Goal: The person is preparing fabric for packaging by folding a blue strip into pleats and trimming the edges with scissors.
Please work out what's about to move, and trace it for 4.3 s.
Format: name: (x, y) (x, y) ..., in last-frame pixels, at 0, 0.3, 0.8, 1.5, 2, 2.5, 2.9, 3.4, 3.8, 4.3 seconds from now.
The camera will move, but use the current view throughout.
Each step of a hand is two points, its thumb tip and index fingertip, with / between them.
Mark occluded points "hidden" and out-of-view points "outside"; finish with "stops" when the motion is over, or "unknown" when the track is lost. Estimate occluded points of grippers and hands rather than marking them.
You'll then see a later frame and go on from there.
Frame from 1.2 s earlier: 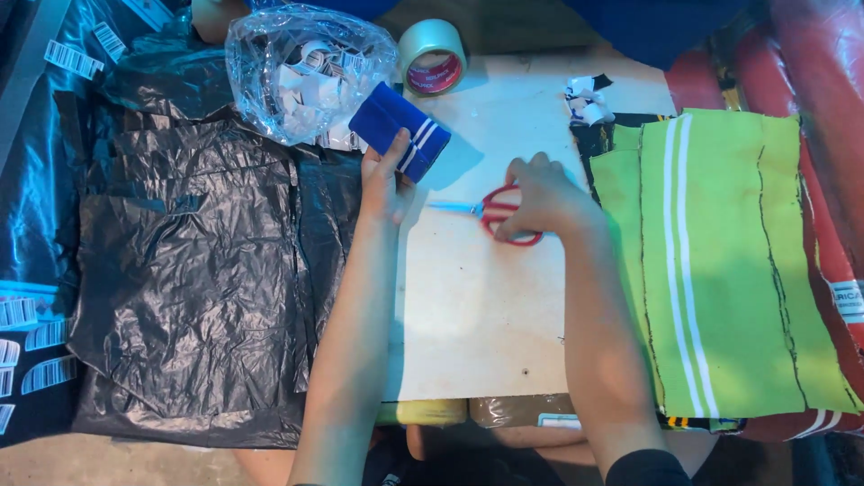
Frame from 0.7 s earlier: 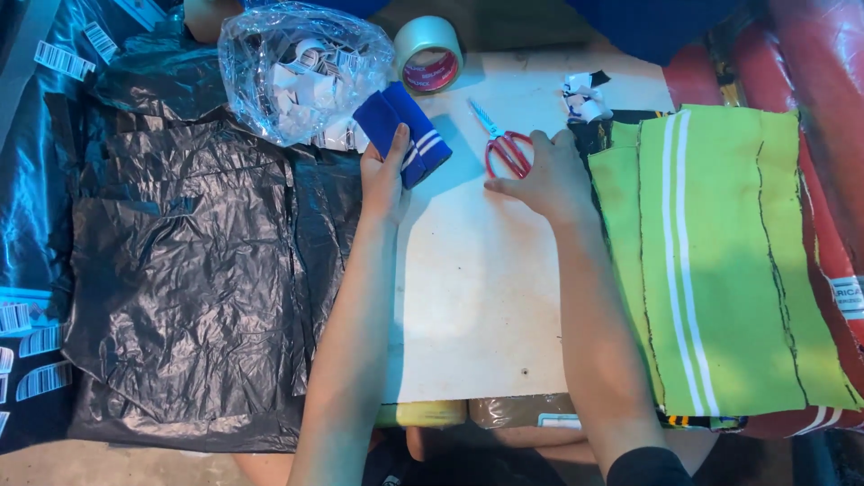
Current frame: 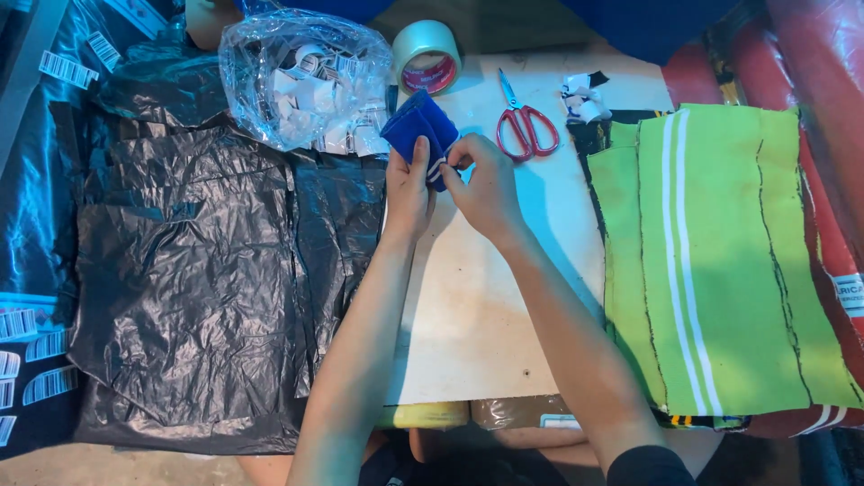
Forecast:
folded blue fabric with white stripes: (423, 136) (427, 142) (424, 152) (435, 136) (441, 159) (450, 156) (434, 145) (442, 151) (504, 118) (495, 123)
left hand: (419, 141)/(419, 123) (426, 141)/(425, 132) (418, 131)/(423, 124) (395, 132)/(408, 113) (439, 148)/(445, 141) (449, 154)/(448, 133) (430, 140)/(427, 127) (427, 141)/(428, 128) (439, 150)/(436, 129) (454, 164)/(454, 156)
right hand: (443, 165)/(448, 160) (448, 165)/(454, 151) (436, 183)/(442, 136) (456, 178)/(454, 153) (465, 203)/(451, 112) (456, 174)/(461, 152) (442, 185)/(441, 153) (458, 167)/(464, 137) (508, 128)/(524, 126) (467, 137)/(478, 132)

